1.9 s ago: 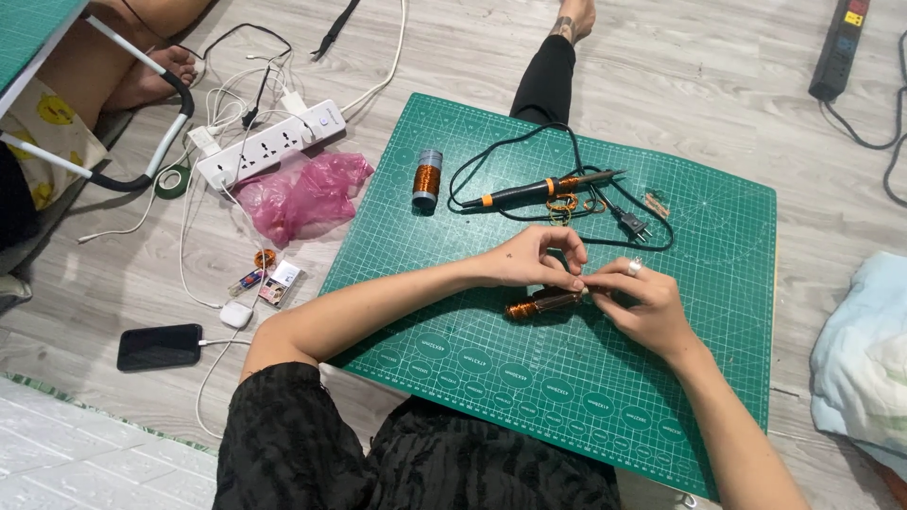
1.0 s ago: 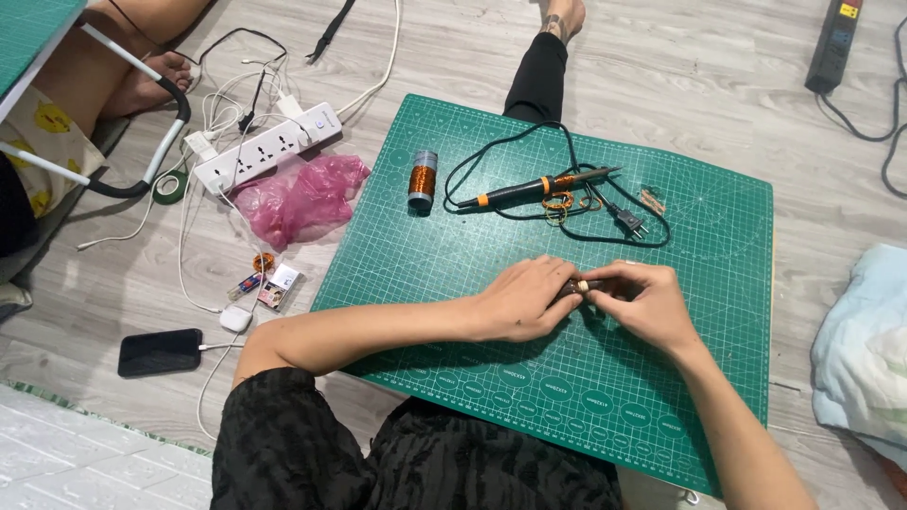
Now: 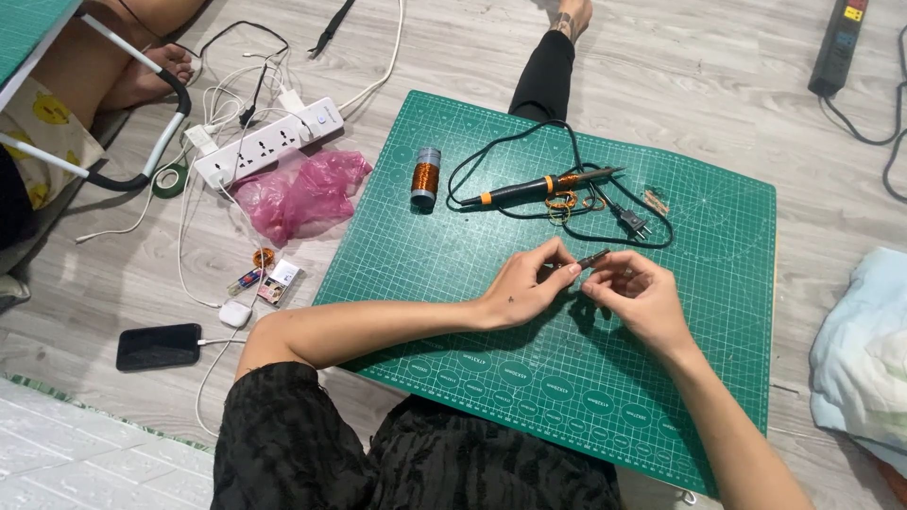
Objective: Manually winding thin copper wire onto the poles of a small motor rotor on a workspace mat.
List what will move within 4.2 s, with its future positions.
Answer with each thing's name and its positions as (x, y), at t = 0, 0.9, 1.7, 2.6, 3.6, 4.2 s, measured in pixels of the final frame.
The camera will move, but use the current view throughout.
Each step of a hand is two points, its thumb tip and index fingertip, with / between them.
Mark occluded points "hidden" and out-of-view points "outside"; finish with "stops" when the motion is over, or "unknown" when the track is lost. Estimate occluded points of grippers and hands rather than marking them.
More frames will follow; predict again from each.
dark rotor with copper winding and metal shaft: (553, 273) (562, 281) (554, 292) (552, 290) (551, 280) (552, 279)
left hand: (570, 271)/(571, 273) (571, 264)/(571, 284) (577, 273)/(577, 282) (568, 260)/(573, 275) (563, 245)/(574, 253) (565, 246)/(576, 257)
right hand: (588, 292)/(595, 263) (586, 287)/(584, 277) (592, 282)/(593, 275) (595, 274)/(603, 261) (584, 289)/(585, 279) (590, 287)/(582, 289)

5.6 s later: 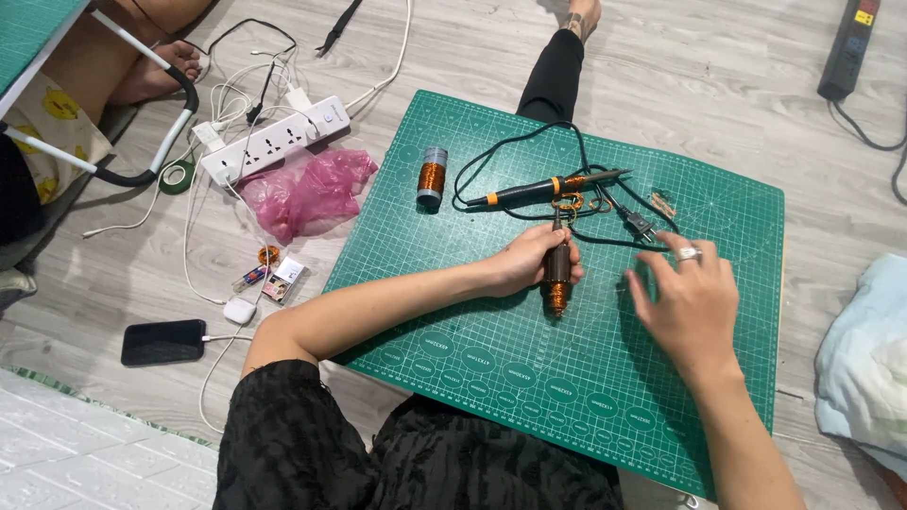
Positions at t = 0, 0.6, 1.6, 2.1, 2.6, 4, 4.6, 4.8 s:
dark rotor with copper winding and metal shaft: (558, 265) (556, 279) (556, 275) (555, 276) (550, 283) (551, 290) (569, 275) (575, 281)
left hand: (560, 229)/(568, 235) (578, 247)/(574, 264) (579, 250)/(581, 265) (580, 255)/(581, 270) (579, 262)/(586, 275) (573, 256)/(595, 255) (576, 277)/(598, 263) (577, 284)/(604, 271)
right hand: (636, 268)/(646, 257) (663, 258)/(661, 234) (737, 240)/(731, 224) (750, 241)/(749, 229) (741, 236)/(790, 231) (684, 262)/(686, 217) (589, 282)/(583, 281) (595, 293)/(590, 293)

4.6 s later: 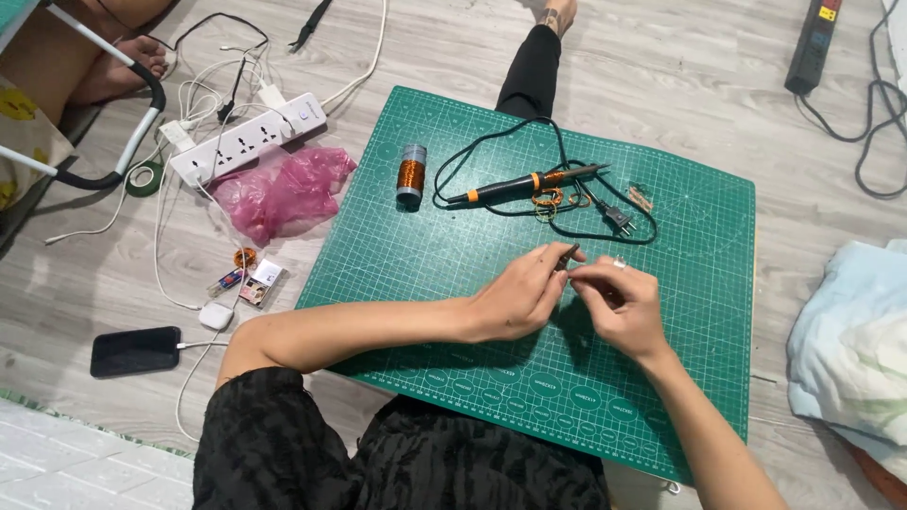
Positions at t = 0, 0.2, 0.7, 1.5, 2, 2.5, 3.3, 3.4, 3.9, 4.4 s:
dark rotor with copper winding and metal shaft: (554, 272) (560, 278) (556, 278) (562, 262) (554, 265) (570, 297) (566, 299) (566, 296) (550, 267) (552, 274)
left hand: (561, 273)/(582, 259) (562, 281)/(588, 267) (564, 283)/(585, 261) (565, 246)/(584, 253) (560, 247)/(569, 255) (581, 304)/(584, 286) (576, 309)/(586, 293) (577, 310)/(583, 294) (571, 267)/(573, 257) (572, 280)/(575, 267)
right hand: (573, 278)/(567, 277) (580, 289)/(575, 289) (587, 286)/(584, 270) (593, 276)/(589, 266) (594, 270)/(590, 265) (606, 266)/(603, 265) (603, 271)/(602, 271) (601, 272)/(600, 272) (593, 277)/(587, 279) (594, 284)/(587, 276)

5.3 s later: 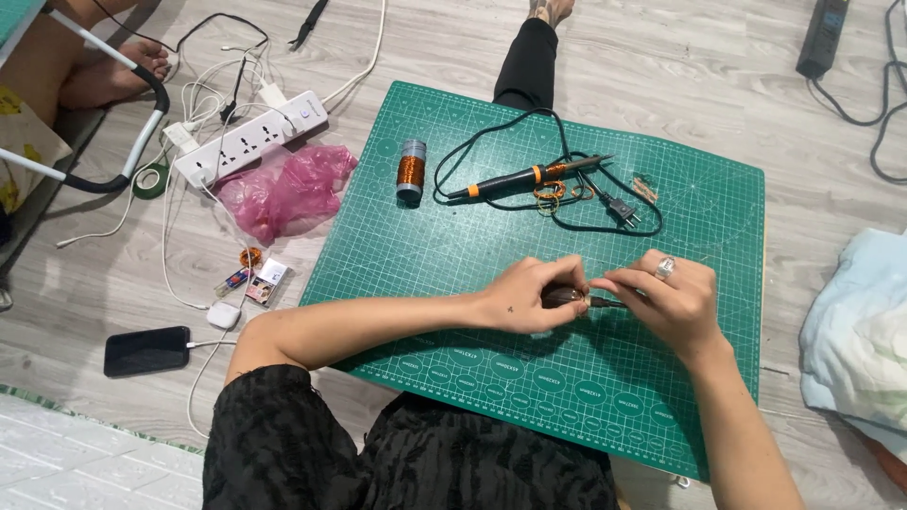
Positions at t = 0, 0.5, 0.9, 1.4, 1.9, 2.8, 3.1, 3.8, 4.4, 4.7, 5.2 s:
dark rotor with copper winding and metal shaft: (564, 295) (549, 265) (551, 271) (563, 297) (564, 301) (551, 264) (554, 270) (562, 293) stops
left hand: (580, 308)/(579, 296) (573, 265)/(575, 256) (572, 271)/(576, 262) (581, 311)/(584, 275) (583, 316)/(583, 298) (572, 259)/(576, 255) (574, 269)/(576, 257) (581, 299)/(587, 294) (582, 310)/(588, 279) (585, 313)/(593, 289) (585, 311)/(585, 297)
right hand: (605, 272)/(610, 279) (594, 276)/(594, 284) (601, 283)/(591, 285) (599, 272)/(601, 273) (607, 277)/(611, 280) (604, 284)/(598, 288) (605, 281)/(596, 287) (600, 282)/(589, 279) (596, 275)/(604, 277) (600, 280)/(612, 281) (598, 287)/(616, 293)

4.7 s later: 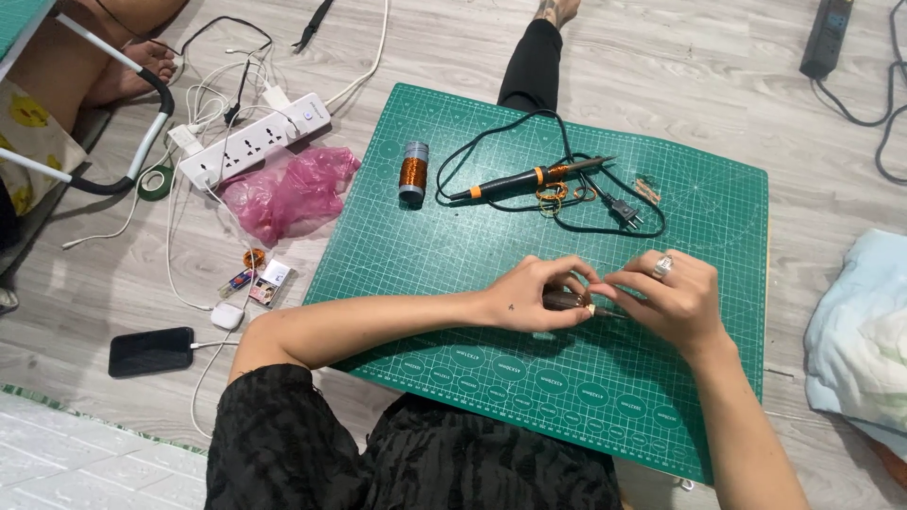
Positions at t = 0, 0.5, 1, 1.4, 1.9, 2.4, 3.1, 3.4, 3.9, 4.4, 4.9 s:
dark rotor with copper winding and metal shaft: (564, 300) (565, 297) (563, 278) (552, 263) (554, 280) (564, 305) (564, 304) (564, 306) (566, 309) (569, 308) (564, 287)
left hand: (585, 314)/(594, 289) (585, 311)/(586, 297) (586, 287)/(586, 273) (571, 257)/(573, 248) (579, 286)/(581, 275) (585, 318)/(596, 277) (586, 317)/(587, 303) (586, 318)/(585, 307) (587, 321)/(584, 309) (591, 323)/(583, 311) (589, 294)/(584, 284)
right hand: (600, 280)/(613, 281) (599, 287)/(616, 293) (604, 282)/(616, 290) (600, 285)/(595, 288) (603, 287)/(597, 279) (595, 283)/(605, 284) (606, 285)/(607, 284) (618, 286)/(609, 285) (609, 280)/(596, 278) (615, 265)/(599, 256) (620, 269)/(618, 265)

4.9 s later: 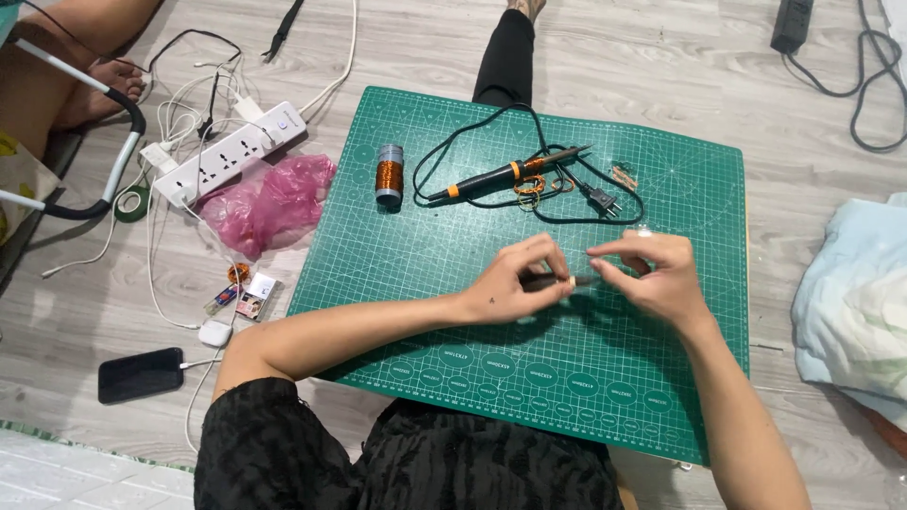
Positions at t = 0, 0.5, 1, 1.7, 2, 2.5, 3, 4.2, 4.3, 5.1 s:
dark rotor with copper winding and metal shaft: (543, 280) (527, 251) (546, 288) (547, 302) (547, 296) (532, 264) (534, 260) (544, 296) (545, 298) (541, 278)
left hand: (568, 286)/(562, 277) (546, 239)/(547, 238) (566, 287)/(568, 285) (562, 305)/(577, 272) (566, 297)/(570, 294) (549, 254)/(558, 253) (534, 234)/(546, 236) (562, 307)/(565, 280) (564, 308)/(568, 288) (557, 274)/(563, 274)
right hand: (596, 259)/(593, 256) (588, 278)/(573, 276) (581, 260)/(580, 257) (579, 273)/(595, 272) (585, 276)/(601, 276) (585, 267)/(593, 274) (584, 267)/(575, 269) (575, 281)/(597, 278) (579, 280)/(605, 280) (595, 275)/(595, 274)

